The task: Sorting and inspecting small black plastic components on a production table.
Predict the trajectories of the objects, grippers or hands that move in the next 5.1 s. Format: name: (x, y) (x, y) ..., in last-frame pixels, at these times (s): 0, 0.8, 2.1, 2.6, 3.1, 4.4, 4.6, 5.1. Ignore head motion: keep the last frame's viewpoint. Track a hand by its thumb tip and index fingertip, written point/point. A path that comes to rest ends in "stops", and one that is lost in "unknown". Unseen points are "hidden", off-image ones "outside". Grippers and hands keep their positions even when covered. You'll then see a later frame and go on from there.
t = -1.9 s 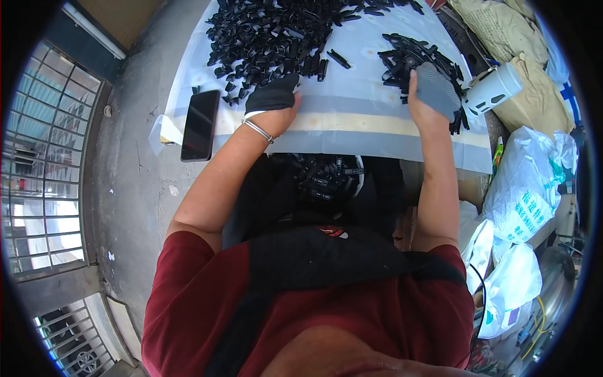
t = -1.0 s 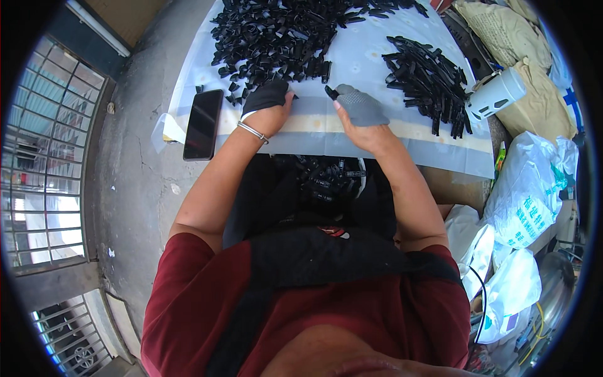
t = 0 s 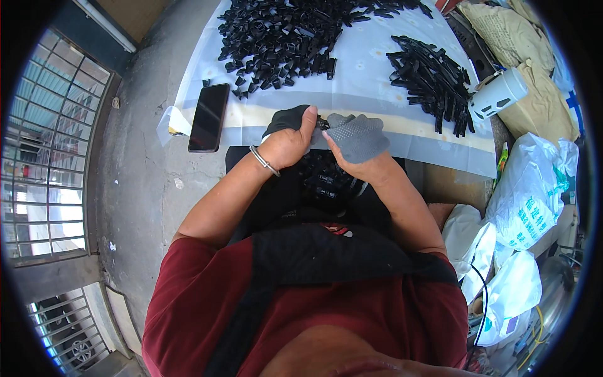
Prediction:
black plastic strip: hidden hidden (315, 126) (320, 126) (330, 123) hidden hidden hidden
left hand: (313, 110)/(313, 126) (288, 88)/(290, 83) (308, 117)/(319, 132) (298, 105)/(308, 126) (323, 117)/(314, 126) (282, 98)/(279, 90) (286, 95)/(281, 87) (297, 102)/(295, 91)
right hand: (327, 138)/(331, 127) (342, 74)/(329, 63) (322, 132)/(327, 123) (329, 139)/(335, 128) (332, 133)/(342, 124) (349, 55)/(349, 50) (364, 82)/(361, 74) (349, 64)/(344, 58)

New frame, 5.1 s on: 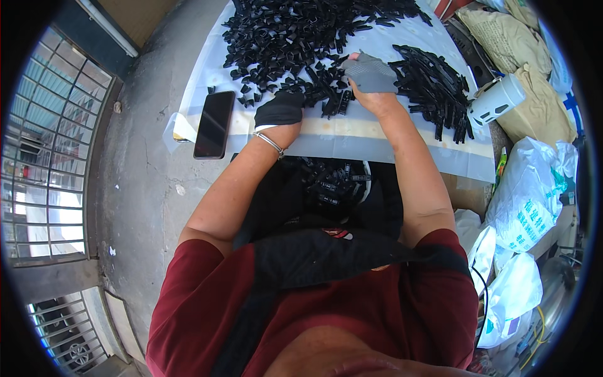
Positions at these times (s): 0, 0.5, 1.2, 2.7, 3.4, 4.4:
left hand: (301, 109)/(299, 98) (302, 115)/(296, 104) (283, 109)/(280, 97) (317, 147)/(315, 158) (287, 112)/(286, 104) (306, 131)/(313, 148)
right hand: (352, 72)/(347, 66) (370, 103)/(375, 99) (336, 131)/(338, 113) (319, 173)/(324, 161) (365, 98)/(371, 97) (329, 154)/(334, 142)

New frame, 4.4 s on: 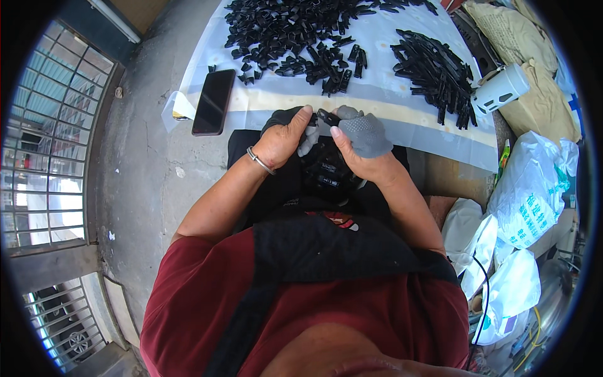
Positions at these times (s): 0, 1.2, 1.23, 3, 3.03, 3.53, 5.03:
black plastic strip: hidden hidden hidden (324, 120) (324, 120) (394, 60) hidden
black plastic strip: hidden hidden hidden (344, 80) (344, 80) (344, 80) (325, 122)
left hand: (306, 109)/(314, 127) (273, 57)/(275, 49) (274, 57)/(276, 49) (311, 102)/(311, 116) (312, 102)/(312, 117) (307, 99)/(311, 115) (320, 125)/(324, 115)
right hand: (329, 131)/(335, 120) (345, 72)/(327, 67) (344, 71)/(328, 66) (332, 130)/(337, 119) (331, 130)/(337, 120) (387, 79)/(394, 72) (324, 135)/(323, 121)

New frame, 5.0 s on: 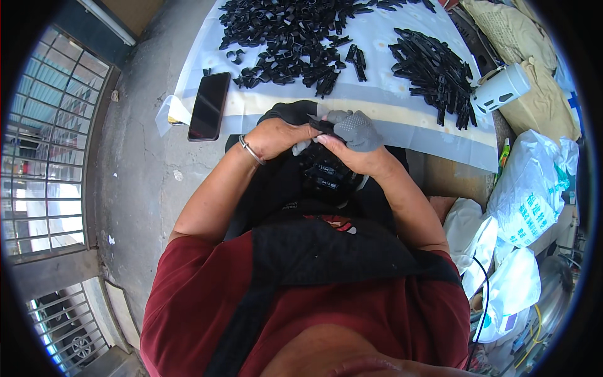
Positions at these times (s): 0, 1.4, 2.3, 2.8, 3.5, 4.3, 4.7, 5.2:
black plastic strip: hidden hidden (335, 83) (335, 83) (335, 83) (325, 118) (319, 140) (328, 123)
left hand: (317, 129)/(322, 118) (286, 81)/(285, 73) (316, 125)/(317, 124) (302, 110)/(309, 124) (296, 98)/(290, 99) (306, 121)/(300, 117) (318, 137)/(310, 138) (307, 113)/(314, 127)
right hand: (321, 139)/(321, 124) (318, 97)/(321, 86) (330, 126)/(331, 109) (329, 133)/(334, 123) (371, 94)/(379, 87) (343, 108)/(341, 100) (324, 148)/(320, 129) (332, 136)/(337, 130)

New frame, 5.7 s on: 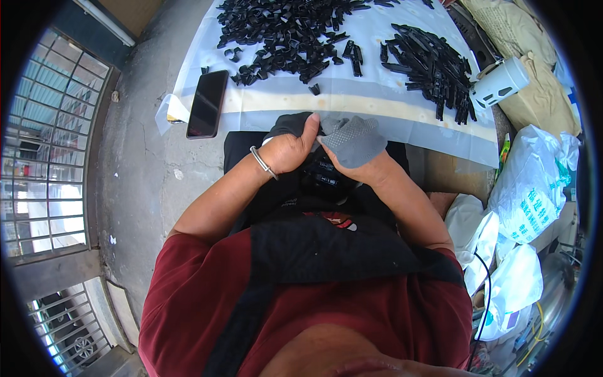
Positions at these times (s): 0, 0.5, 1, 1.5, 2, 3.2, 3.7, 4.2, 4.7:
black plastic strip: (356, 66) (356, 66) (350, 80) (318, 109) (324, 114) hidden hidden hidden hidden
black plastic strip: hidden hidden hidden hidden hidden hidden hidden (331, 96) (318, 112)
left hand: (315, 114)/(316, 126) (312, 94)/(308, 87) (309, 97)/(309, 91) (314, 111)/(311, 94) (296, 100)/(310, 114) (289, 77)/(295, 66) (275, 85)/(271, 69) (285, 94)/(284, 87) (299, 114)/(304, 120)
right hand: (322, 139)/(327, 126) (389, 69)/(398, 61) (359, 91)/(361, 80) (320, 120)/(324, 116) (330, 127)/(331, 110) (317, 78)/(318, 69) (355, 84)/(354, 68) (333, 104)/(333, 86) (314, 123)/(320, 109)

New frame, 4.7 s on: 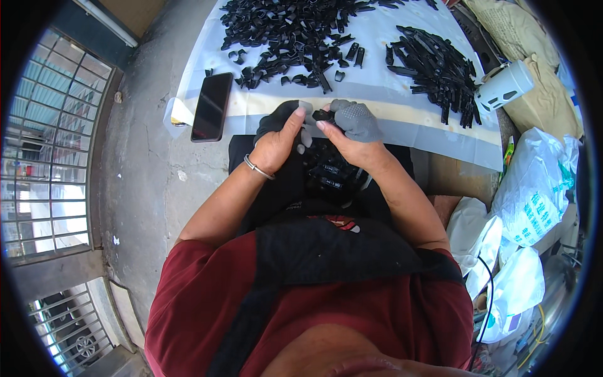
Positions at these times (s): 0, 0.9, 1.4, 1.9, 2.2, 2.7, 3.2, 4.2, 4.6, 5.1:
black plastic strip: (324, 83) (324, 83) (324, 83) (336, 84) (343, 85) (316, 145) (325, 124) hidden hidden hidden
left hand: (305, 117)/(309, 124) (308, 106)/(308, 128) (315, 118)/(307, 116) (278, 86)/(285, 79) (293, 104)/(294, 95) (321, 143)/(328, 126) (305, 108)/(311, 126) (290, 82)/(303, 71) (298, 85)/(295, 75) (291, 104)/(296, 87)
right hand: (320, 127)/(325, 112) (329, 136)/(336, 123) (343, 123)/(350, 115) (328, 91)/(319, 82) (344, 95)/(344, 84) (320, 155)/(314, 133) (331, 138)/(336, 124) (359, 77)/(350, 64) (332, 60)/(332, 56) (337, 112)/(336, 98)

